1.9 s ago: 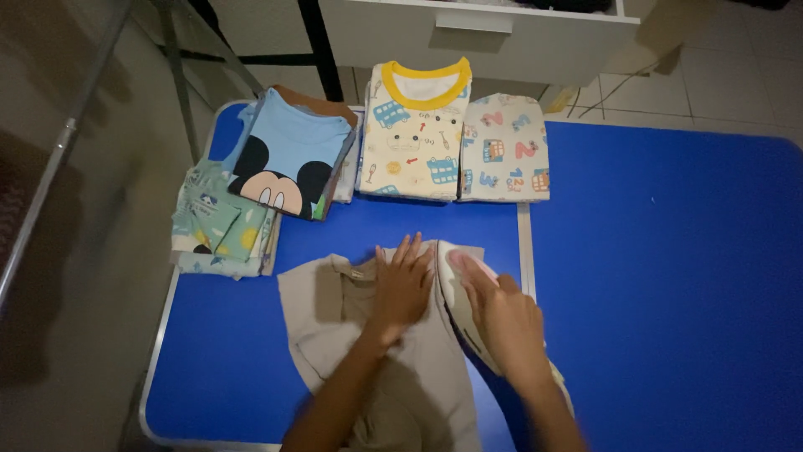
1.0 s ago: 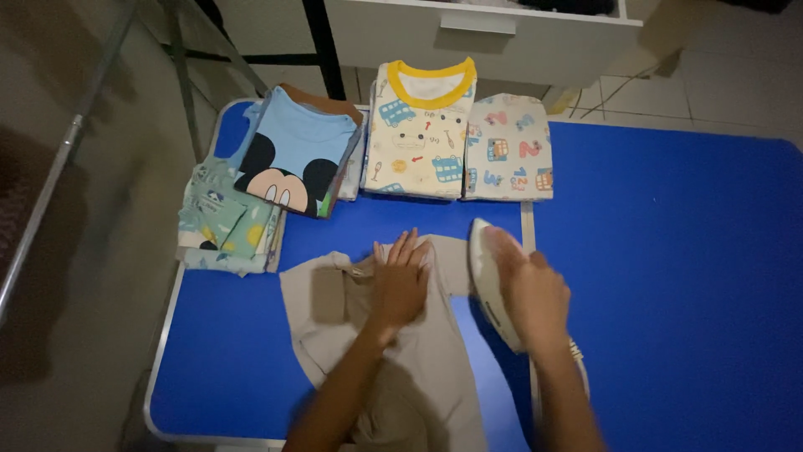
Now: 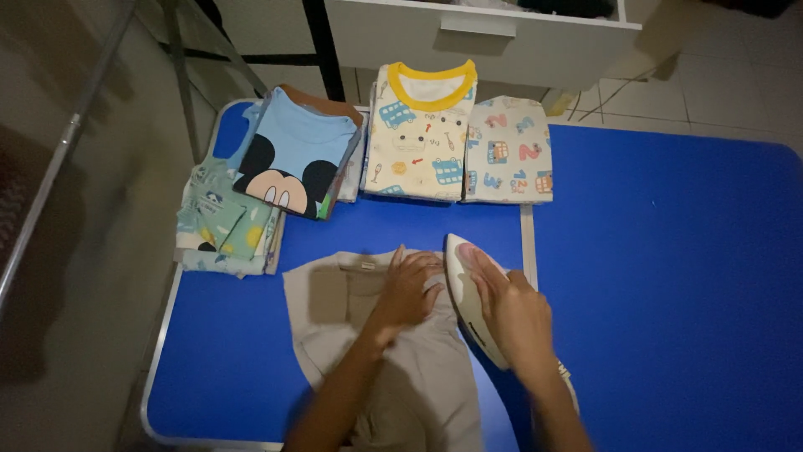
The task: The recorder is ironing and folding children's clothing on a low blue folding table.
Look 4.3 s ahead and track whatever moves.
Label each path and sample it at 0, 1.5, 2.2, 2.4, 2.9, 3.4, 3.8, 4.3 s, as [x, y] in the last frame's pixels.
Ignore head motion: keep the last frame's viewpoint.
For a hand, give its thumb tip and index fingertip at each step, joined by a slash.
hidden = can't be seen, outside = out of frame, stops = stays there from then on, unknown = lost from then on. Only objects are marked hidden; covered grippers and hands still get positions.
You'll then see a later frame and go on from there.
white and pink iron: [488, 301] [487, 311] [485, 283] [486, 306] [488, 295] [550, 301] [593, 314] [597, 316]
right hand: [477, 279]/[477, 253] [476, 289]/[474, 255] [471, 255]/[472, 227] [477, 281]/[473, 250] [475, 267]/[475, 238] [549, 272]/[543, 248] [601, 284]/[608, 267] [604, 288]/[610, 268]

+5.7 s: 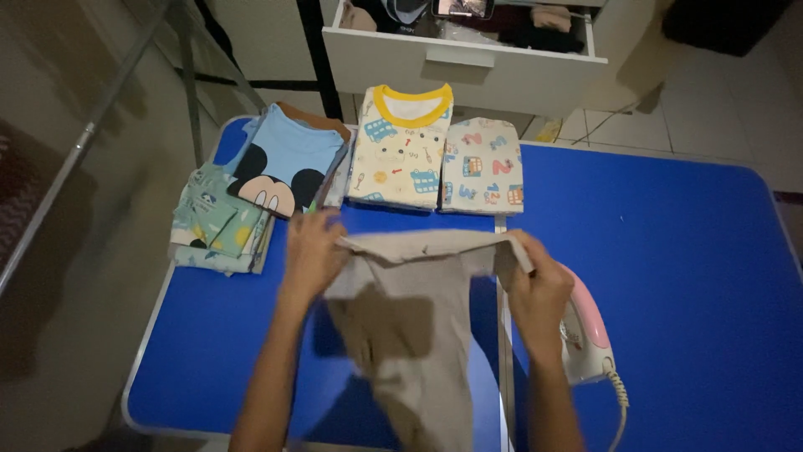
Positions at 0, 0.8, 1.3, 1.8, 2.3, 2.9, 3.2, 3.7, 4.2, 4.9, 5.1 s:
white and pink iron: [575, 326] [575, 326] [575, 326] [575, 326] [575, 326] [556, 315] [555, 314] [550, 308] [537, 291] [539, 304] [486, 301]
beige child's t-shirt: [412, 324] [357, 289] [351, 290] [358, 278] [354, 276] [347, 268] stops
left hand: [346, 253]/[345, 231] [287, 347]/[307, 337] [422, 363]/[421, 313] [439, 320]/[427, 261] [433, 346]/[430, 271] [422, 317]/[417, 289] [416, 320]/[414, 306] [417, 317]/[414, 298] [414, 310]/[410, 298] stops
right hand: [515, 252]/[510, 233] [462, 368]/[452, 357] [431, 349]/[425, 329] [436, 311]/[437, 268] [435, 323]/[460, 274] [566, 301]/[603, 287] [552, 288]/[586, 281] [553, 284]/[575, 270] [537, 265]/[563, 252] [538, 278]/[561, 256] [489, 287]/[498, 257]

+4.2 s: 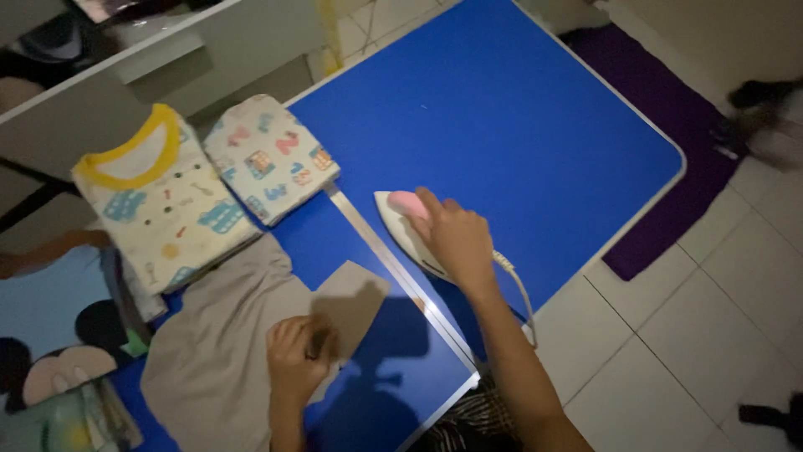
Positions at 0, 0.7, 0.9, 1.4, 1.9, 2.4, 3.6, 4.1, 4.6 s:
white and pink iron: [427, 235] [431, 252] [386, 283] [360, 303] [359, 300] [405, 304] [358, 295] [354, 298] [384, 277]
right hand: [408, 218]/[421, 190] [410, 236]/[416, 202] [376, 276]/[365, 242] [333, 301]/[317, 269] [339, 306]/[316, 270] [380, 308]/[372, 272] [330, 293]/[310, 259] [325, 297]/[307, 264] [360, 266]/[343, 235]

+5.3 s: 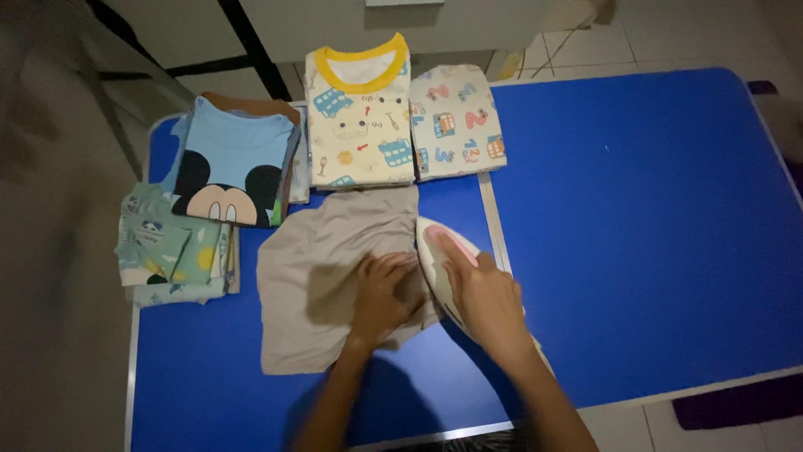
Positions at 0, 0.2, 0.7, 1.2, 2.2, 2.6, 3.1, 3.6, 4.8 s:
white and pink iron: [462, 277] [458, 266] [469, 299] [460, 286] [479, 282] [464, 278] [470, 295] [460, 274] [477, 265]
right hand: [445, 266]/[437, 231] [440, 251]/[434, 215] [455, 289]/[444, 251] [445, 262]/[432, 226] [467, 262]/[462, 224] [446, 259]/[441, 225] [453, 281]/[443, 244] [443, 250]/[438, 218] [465, 232]/[462, 207]

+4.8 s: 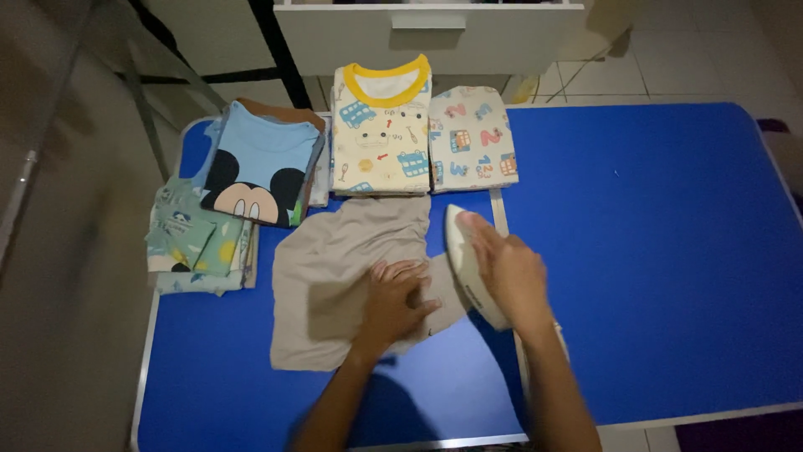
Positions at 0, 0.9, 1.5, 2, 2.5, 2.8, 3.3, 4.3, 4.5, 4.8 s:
white and pink iron: [486, 267] [592, 285] [593, 284] [598, 288] stops
beige child's t-shirt: [351, 280] [351, 280] [356, 282] [379, 304] [363, 290] [392, 269] [393, 348] [437, 282] stops
left hand: [440, 308]/[427, 275] [440, 309]/[428, 281] [448, 323]/[447, 309] [410, 325]/[418, 325] [227, 272]/[276, 249] [267, 265]/[249, 235] [269, 254]/[275, 242] [320, 344]/[306, 344] [341, 380]/[322, 368] [326, 347]/[324, 345]
right hand: [474, 241]/[472, 216] [600, 250]/[608, 236] [595, 255]/[605, 233] [498, 297]/[492, 258] [487, 235]/[476, 223] [534, 239]/[519, 218] [535, 306]/[522, 299] [473, 364]/[468, 333] [467, 374]/[466, 340] [501, 349]/[481, 321]

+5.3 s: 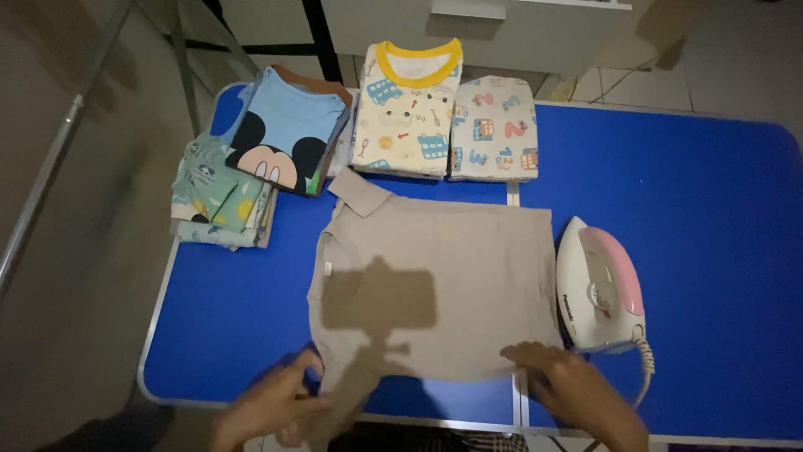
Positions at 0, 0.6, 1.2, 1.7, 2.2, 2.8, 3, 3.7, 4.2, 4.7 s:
left hand: [326, 391]/[315, 369] [403, 248]/[396, 217] [381, 234]/[348, 203] [380, 232]/[348, 202] [381, 233]/[349, 203] [381, 235]/[350, 206] [383, 235]/[352, 206] [390, 248]/[361, 209] stops
right hand: [523, 375]/[506, 350] [414, 254]/[417, 223] [492, 223]/[523, 196] [388, 292]/[404, 246] [481, 268]/[513, 233] [456, 323]/[471, 279] [487, 319]/[500, 278] [464, 255]/[490, 223] [464, 249]/[488, 217] [462, 249]/[487, 216]

